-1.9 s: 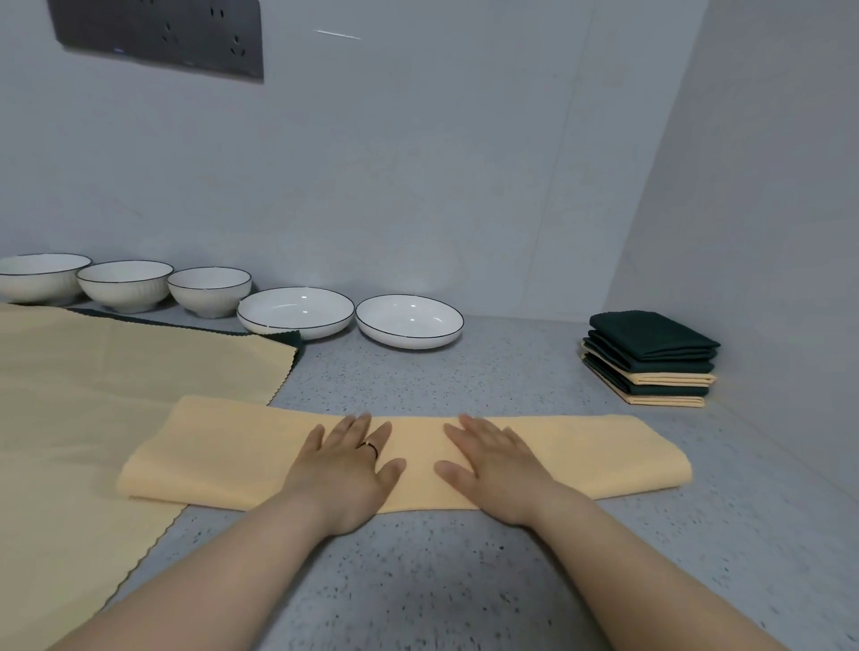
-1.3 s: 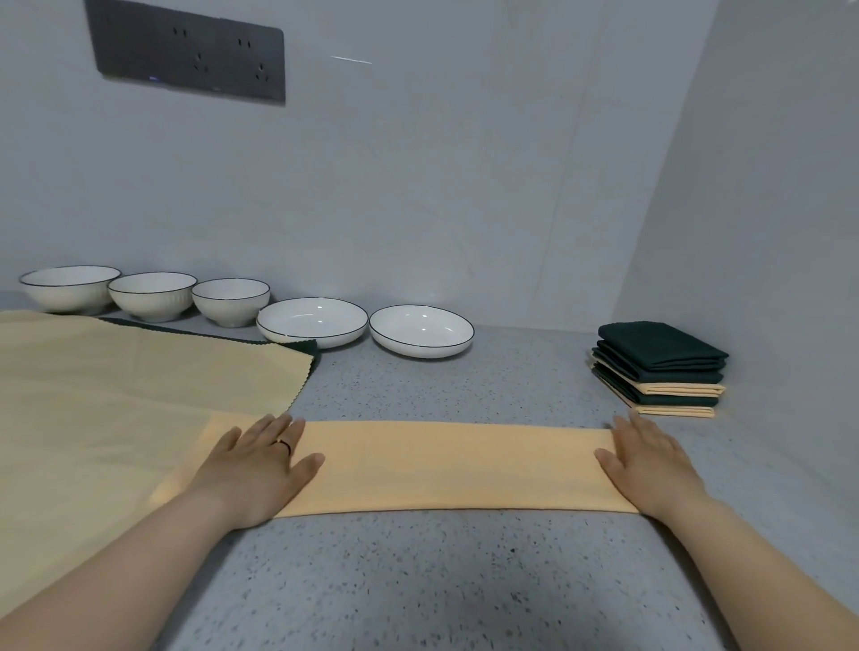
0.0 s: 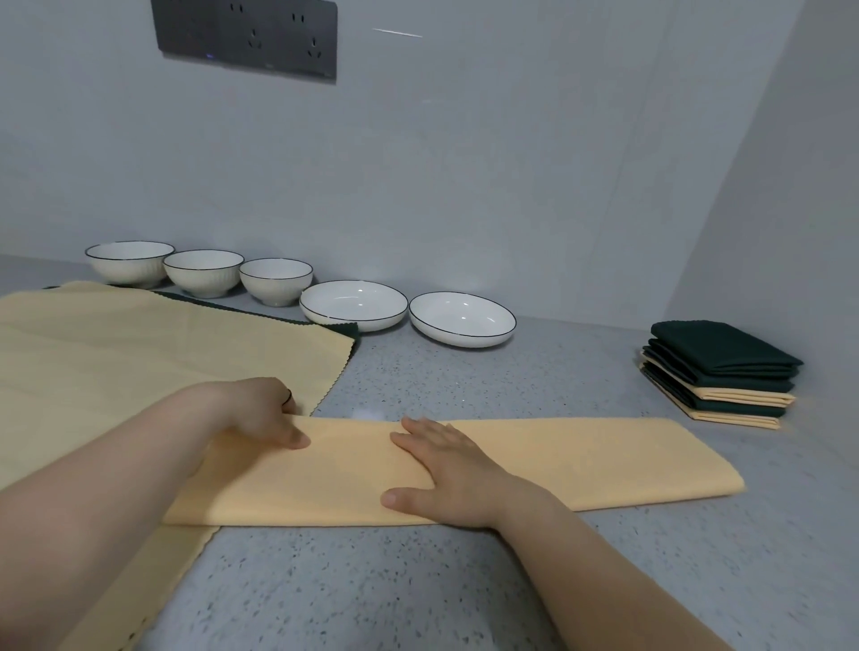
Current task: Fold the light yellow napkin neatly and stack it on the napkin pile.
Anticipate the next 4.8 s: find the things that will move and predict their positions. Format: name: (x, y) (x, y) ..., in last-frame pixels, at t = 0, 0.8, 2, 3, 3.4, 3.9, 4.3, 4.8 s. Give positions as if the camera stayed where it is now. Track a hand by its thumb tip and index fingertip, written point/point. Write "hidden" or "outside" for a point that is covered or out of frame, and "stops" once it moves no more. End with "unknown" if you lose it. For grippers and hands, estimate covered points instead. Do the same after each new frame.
light yellow napkin: (450, 468) (482, 491) (463, 507) (389, 510) (545, 497) (560, 503) (582, 508) (579, 513)
left hand: (306, 437)/(282, 432) (262, 444)/(256, 415) (251, 409)/(246, 417) (296, 311)/(315, 335) (565, 440)/(583, 392) (458, 507)/(481, 433) (493, 543)/(521, 458) (524, 600)/(532, 498)
right hand: (379, 494)/(384, 425) (481, 499)/(475, 450) (439, 547)/(448, 453) (393, 457)/(395, 427) (582, 375)/(566, 406) (650, 499)/(671, 503) (684, 502)/(675, 497) (697, 518)/(664, 471)

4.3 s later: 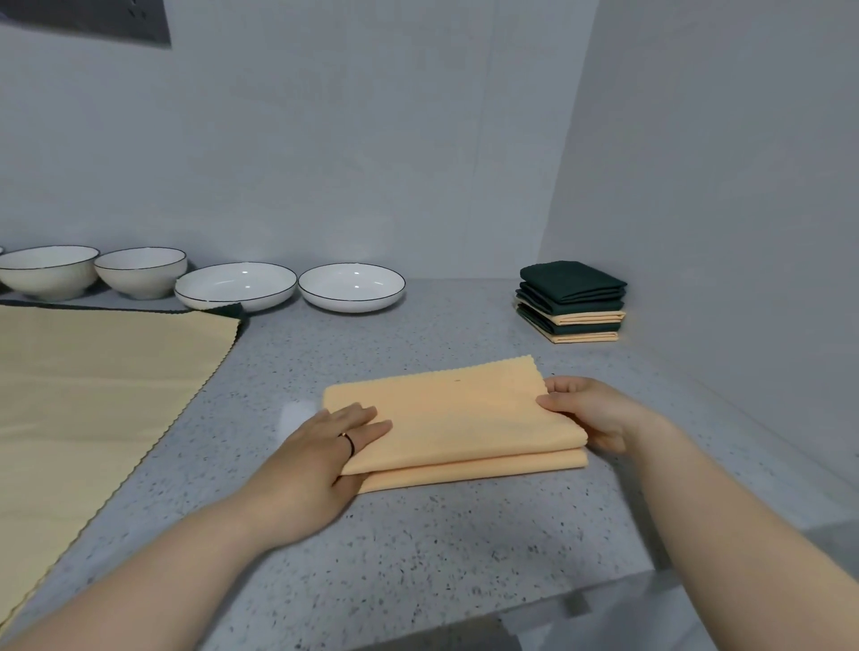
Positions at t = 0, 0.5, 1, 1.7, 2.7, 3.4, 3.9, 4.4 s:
light yellow napkin: (450, 423) (448, 427) (446, 428) (409, 504) (363, 505) (363, 527) (373, 451) (378, 449)
left hand: (368, 463)/(396, 393) (368, 485)/(409, 424) (367, 498)/(399, 423) (388, 577)/(332, 562) (372, 469)/(366, 416) unknown
right hand: (533, 404)/(523, 400) (544, 414)/(524, 385) (383, 431)/(396, 396) (480, 421)/(435, 394) (434, 510)/(384, 467) (423, 615)/(405, 555) (416, 448)/(466, 481) (426, 433)/(453, 456)

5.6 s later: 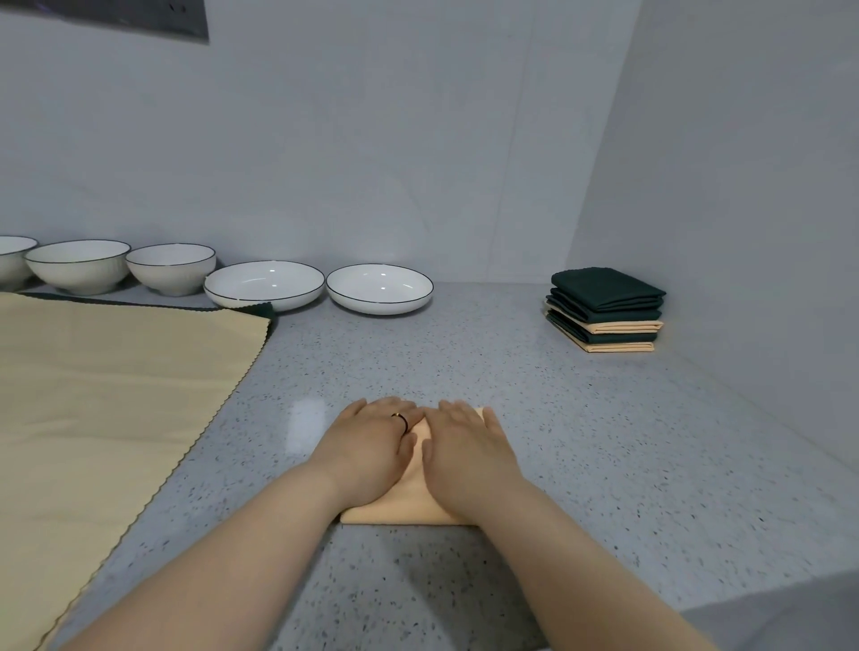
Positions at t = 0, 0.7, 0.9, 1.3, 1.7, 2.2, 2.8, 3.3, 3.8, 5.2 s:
light yellow napkin: (417, 466) (425, 475) (424, 491) (430, 517) (497, 429) (594, 335) (593, 266) (592, 291) (612, 278) (612, 278)
light yellow napkin: (81, 409) (81, 409) (81, 409) (81, 409) (81, 409) (81, 409) (81, 409) (81, 409) (81, 409) outside
left hand: (415, 421)/(430, 391) (412, 437)/(409, 393) (422, 454)/(413, 414) (421, 493)/(412, 476) (461, 374)/(474, 376) (567, 340)/(569, 317) (584, 274)/(570, 257) (586, 283)/(577, 271) (484, 311)/(495, 312) outside/(17, 512)
right hand: (429, 428)/(423, 389) (430, 456)/(456, 409) (429, 472)/(450, 418) (440, 494)/(452, 412) (534, 403)/(524, 395) (627, 316)/(612, 313) (631, 260)/(622, 245) (603, 276)/(593, 276) (572, 256)/(553, 252) outside/(6, 605)

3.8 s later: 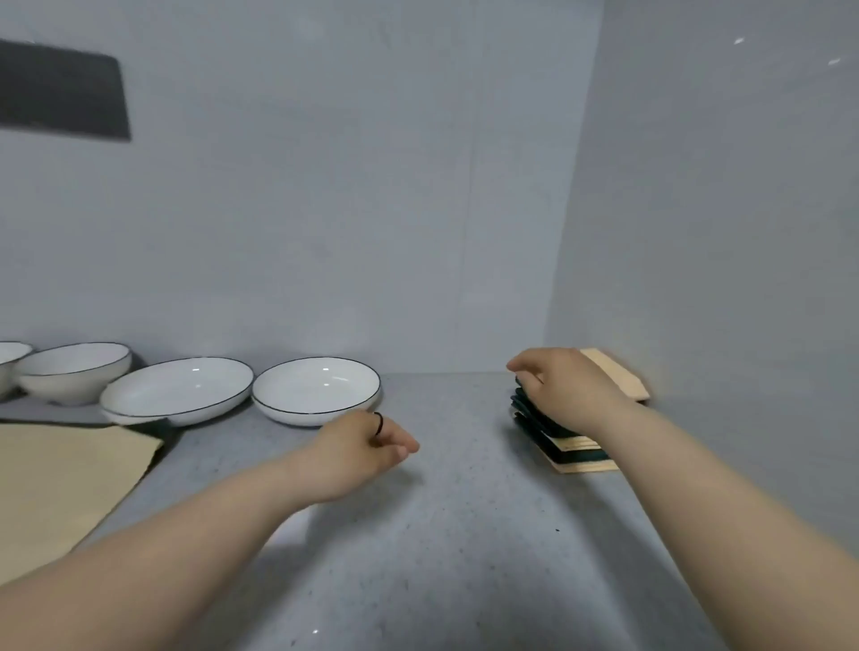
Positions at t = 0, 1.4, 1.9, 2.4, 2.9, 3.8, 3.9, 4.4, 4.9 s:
light yellow napkin: (54, 477) hidden hidden hidden outside outside outside outside outside
right hand: (520, 362)/(501, 355) outside (122, 650)/outside outside (491, 562)/(462, 607) (509, 533)/(517, 556) (518, 530)/(531, 551) (457, 476)/(468, 496) (439, 467)/(454, 479)

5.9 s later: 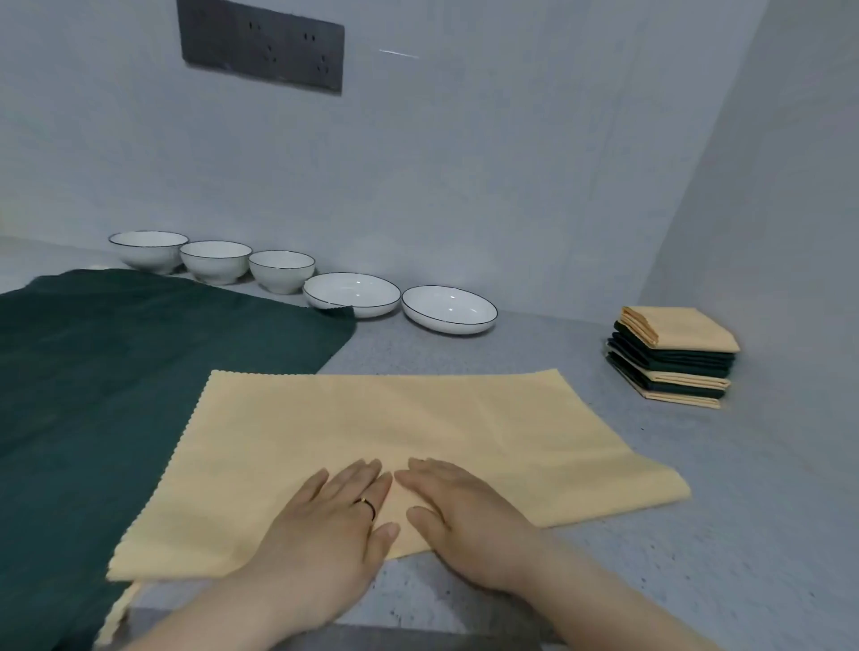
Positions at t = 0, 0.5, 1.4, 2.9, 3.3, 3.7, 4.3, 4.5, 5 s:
light yellow napkin: (396, 450) (396, 463) (424, 454) (431, 424) (433, 424) (420, 421) (429, 419) (429, 416) (424, 412)
left hand: (407, 528)/(392, 453) (393, 580)/(394, 453) (302, 473)/(351, 448) (366, 361)/(371, 363) (402, 399)/(397, 369) (402, 400)/(397, 371) (312, 366)/(309, 350) (318, 361)/(317, 352) (311, 370)/(314, 373)
right hand: (393, 492)/(384, 451) (540, 473)/(560, 438) (567, 588)/(547, 576) (538, 393)/(525, 397) (530, 397)/(517, 388) (428, 404)/(442, 377) (548, 411)/(561, 375) (474, 456)/(471, 446) (515, 501)/(504, 477)

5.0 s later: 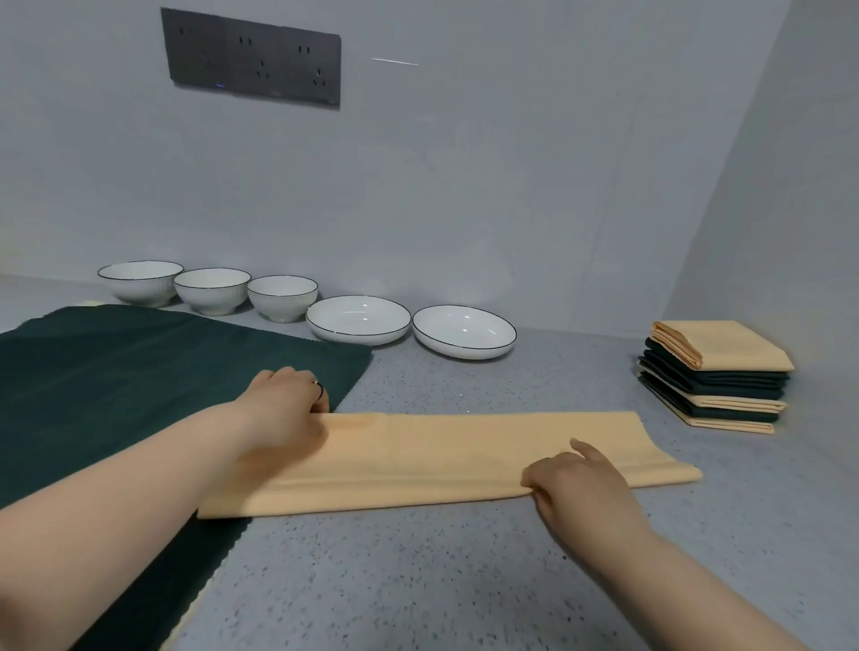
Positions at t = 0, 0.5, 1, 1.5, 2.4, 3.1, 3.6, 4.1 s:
light yellow napkin: (450, 459) (422, 543) (414, 640) (505, 609) (477, 456) (469, 453) stops
left hand: (320, 415)/(323, 419) (321, 530)/(327, 482) outside/(298, 644) (438, 537)/(497, 529) (446, 503)/(410, 534) (461, 457)/(453, 408) (454, 476)/(447, 432) (455, 475)/(448, 432)
right hand: (561, 561)/(547, 536) (451, 626)/(442, 508) outside outside (500, 417)/(494, 419) (472, 404)/(462, 407) (495, 451)/(509, 466) (537, 493)/(540, 478)

